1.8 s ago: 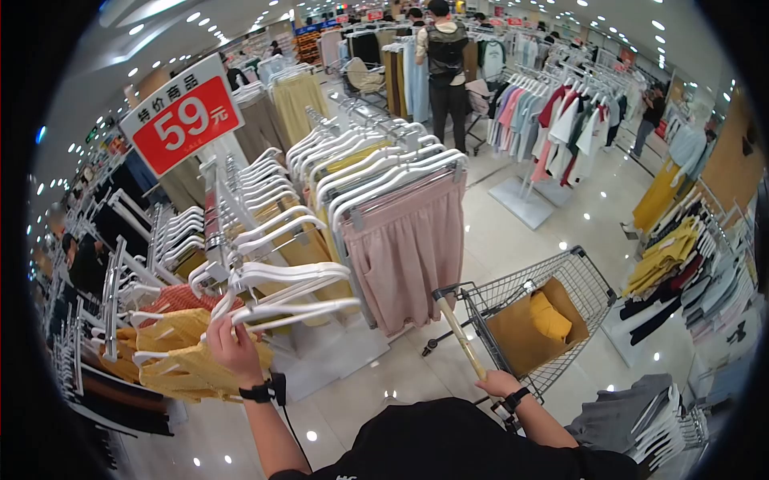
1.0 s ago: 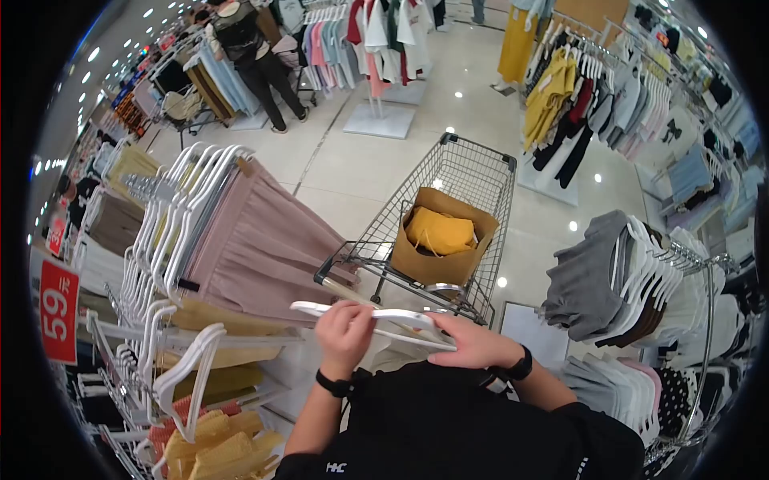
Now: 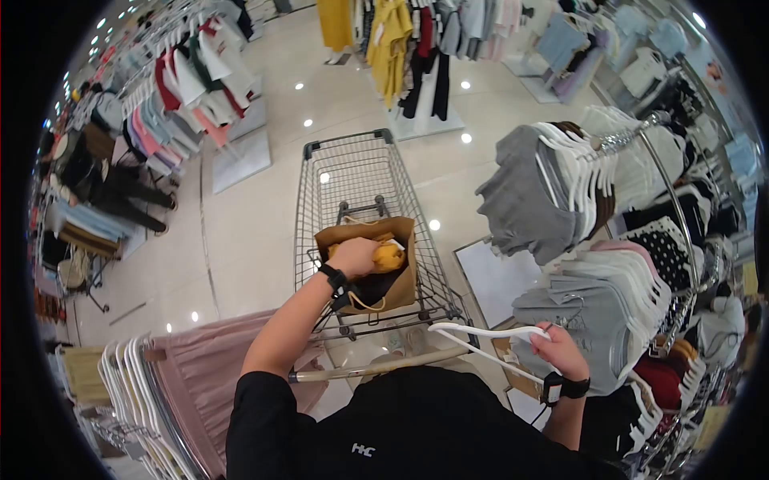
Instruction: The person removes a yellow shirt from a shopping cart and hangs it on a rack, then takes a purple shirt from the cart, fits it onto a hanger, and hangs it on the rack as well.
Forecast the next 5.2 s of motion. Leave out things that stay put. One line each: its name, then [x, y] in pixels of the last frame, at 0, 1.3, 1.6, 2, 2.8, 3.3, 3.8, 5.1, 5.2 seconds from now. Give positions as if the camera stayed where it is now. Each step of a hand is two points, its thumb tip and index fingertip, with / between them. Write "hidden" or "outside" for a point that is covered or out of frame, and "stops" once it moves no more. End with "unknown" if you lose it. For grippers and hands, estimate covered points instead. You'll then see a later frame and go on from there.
mustard yellow buttoned shirt: [384, 256] outside outside outside outside outside outside stops
white clothes hanger: [517, 343] [394, 434] outside outside outside stops
left hand: [373, 262]/[373, 253] outside outside outside outside outside outside/[364, 473] outside outside
right hand: [532, 337]/[533, 343] [388, 454]/[382, 443] outside outside outside outside outside [317, 464]/[317, 473] [303, 455]/[305, 468]

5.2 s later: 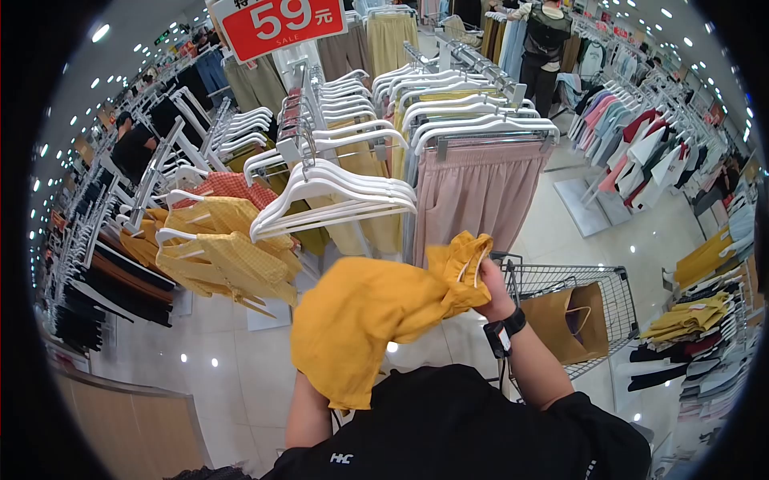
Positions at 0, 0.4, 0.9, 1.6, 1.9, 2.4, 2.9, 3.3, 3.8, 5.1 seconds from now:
mustard yellow buttoned shirt: [373, 314] [423, 322] [398, 302] [375, 323] [389, 345] [428, 329] [398, 343] [370, 331] [351, 319] [288, 321]
white clothes hanger: [327, 203] [327, 203] [327, 203] [327, 203] [327, 203] [327, 203] [327, 203] [327, 203] [327, 203] [309, 206]
left hand: [341, 307]/[349, 295] [400, 325]/[408, 300] [319, 282]/[333, 269] [278, 316]/[270, 292] [285, 309]/[319, 299] [383, 322]/[388, 310] [346, 307]/[338, 310] [313, 315]/[313, 304] [317, 311]/[315, 303] [277, 303]/[276, 303]
right hand: [475, 252]/[453, 249] [416, 297]/[404, 304] [519, 253]/[512, 263] [471, 295]/[474, 293] [496, 291]/[501, 289] [488, 285]/[492, 284] [443, 330]/[437, 337] [412, 311]/[414, 319] [384, 286]/[390, 284] [315, 198]/[325, 191]

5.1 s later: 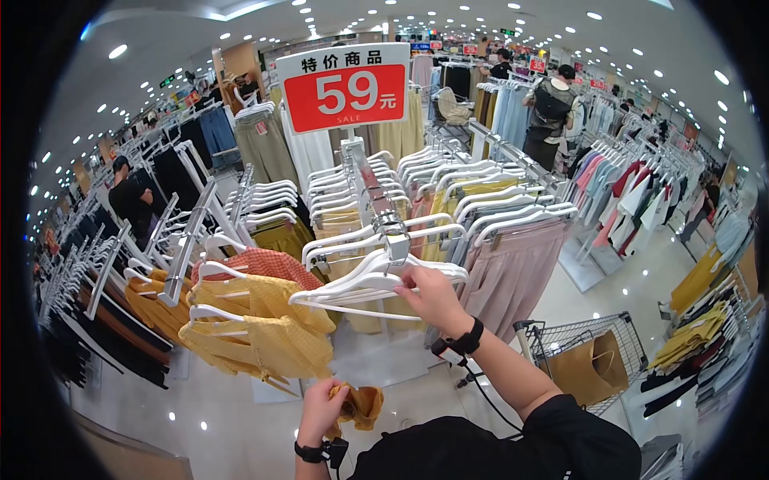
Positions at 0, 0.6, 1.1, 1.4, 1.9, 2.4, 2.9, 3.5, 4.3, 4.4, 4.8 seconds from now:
mustard yellow buttoned shirt: [361, 406] [408, 411] [493, 378] [551, 349] [545, 333] [574, 336] [570, 337] [582, 334] [585, 347] stops
white clothes hanger: [375, 294] [436, 311] [590, 315] [640, 248] [562, 287] [582, 290] [579, 287] [596, 283] [598, 292] [597, 293] [582, 307]
left hand: [348, 389]/[344, 389] [395, 391]/[391, 390] [493, 338]/[487, 344] [562, 297]/[554, 308] [531, 247]/[539, 245] [512, 280]/[518, 267] [498, 277]/[485, 279] [517, 257]/[520, 269] [527, 279]/[521, 294] [527, 283]/[513, 295] [530, 287]/[514, 293]
right hand: [398, 290]/[406, 282] [464, 304]/[464, 295] [638, 299]/[620, 310] [681, 268]/[666, 265] [603, 294]/[586, 303] [617, 289]/[610, 289] [617, 294]/[615, 295] [634, 285]/[623, 287] [633, 298]/[625, 300] [631, 300]/[625, 301] [606, 311]/[605, 303]

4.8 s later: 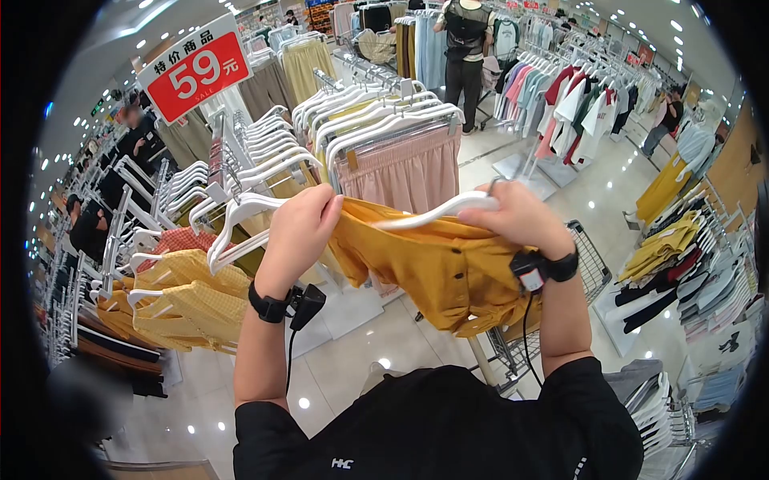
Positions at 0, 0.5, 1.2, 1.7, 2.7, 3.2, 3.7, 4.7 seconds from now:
mustard yellow buttoned shirt: [435, 266] [412, 267] [344, 275] [374, 264] [248, 333] [183, 390] [127, 364] [120, 312]
white clothes hanger: [463, 214] [429, 201] [326, 199] [360, 186] [210, 287] [154, 358] [98, 326] [100, 299]
left hand: [336, 197]/[322, 207] [341, 232]/[333, 221] [252, 254]/[250, 252] [277, 234]/[275, 237] [190, 341]/[192, 340] [151, 407]/[144, 402] [174, 431]/[174, 428] [167, 419]/[169, 417]
right hand: [465, 212]/[477, 204] [427, 190]/[433, 181] [429, 201]/[427, 201] [462, 204]/[465, 209] [274, 266]/[283, 261] [177, 347]/[181, 342] [113, 321]/[120, 319] [131, 367]/[124, 360]

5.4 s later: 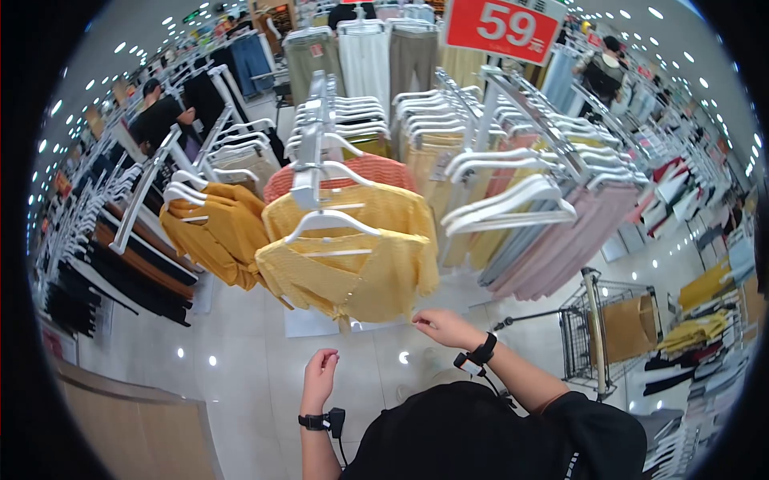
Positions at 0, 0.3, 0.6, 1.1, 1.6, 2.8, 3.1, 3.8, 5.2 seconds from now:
left hand: [333, 358]/[336, 355] [377, 342]/[380, 340] [431, 309]/[431, 306] [514, 230]/[510, 201] [509, 212]/[511, 189] [495, 211]/[492, 193] [506, 212]/[505, 195] [507, 214]/[512, 197] [511, 213]/[515, 197]
right hand: [418, 328]/[417, 323] [468, 320]/[465, 313] [547, 270]/[545, 267] [591, 273]/[589, 270] [599, 296]/[598, 296] [632, 331]/[632, 332] [632, 326]/[633, 329] [656, 313]/[653, 315] [651, 320]/[649, 316]

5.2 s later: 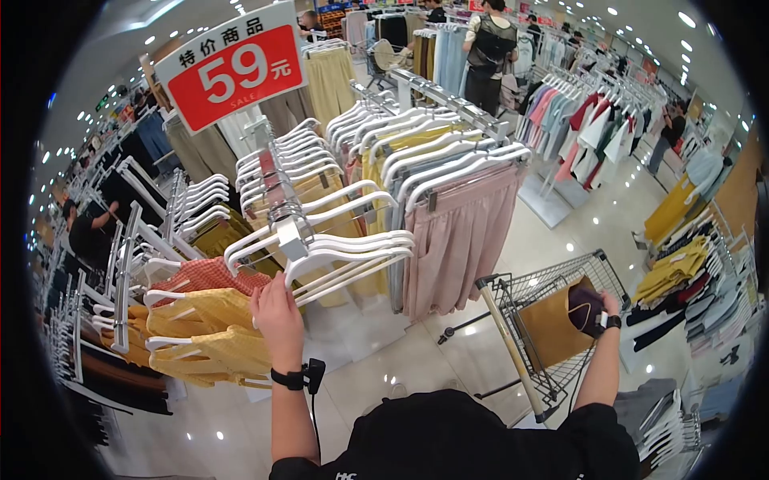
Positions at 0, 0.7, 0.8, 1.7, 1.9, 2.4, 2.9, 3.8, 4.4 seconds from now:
dark purple shirt: [585, 306] [570, 265] [507, 297] [360, 358] [368, 372] [392, 380] [401, 404] [374, 372] [374, 388]
left hand: [287, 293]/[283, 276] [323, 344]/[311, 330] [370, 361]/[362, 330] [371, 378]/[367, 347] [392, 389]/[387, 360] [343, 384]/[348, 362] [388, 387]/[385, 385] [283, 376]/[285, 369] [307, 374]/[298, 353]
right hand: [600, 298]/[598, 293] [652, 228]/[657, 220] [599, 243]/[603, 233] [406, 329]/[384, 330] [397, 330]/[378, 326] [394, 362]/[385, 362] [393, 379]/[389, 363] [439, 318]/[440, 305] [428, 346]/[419, 331]

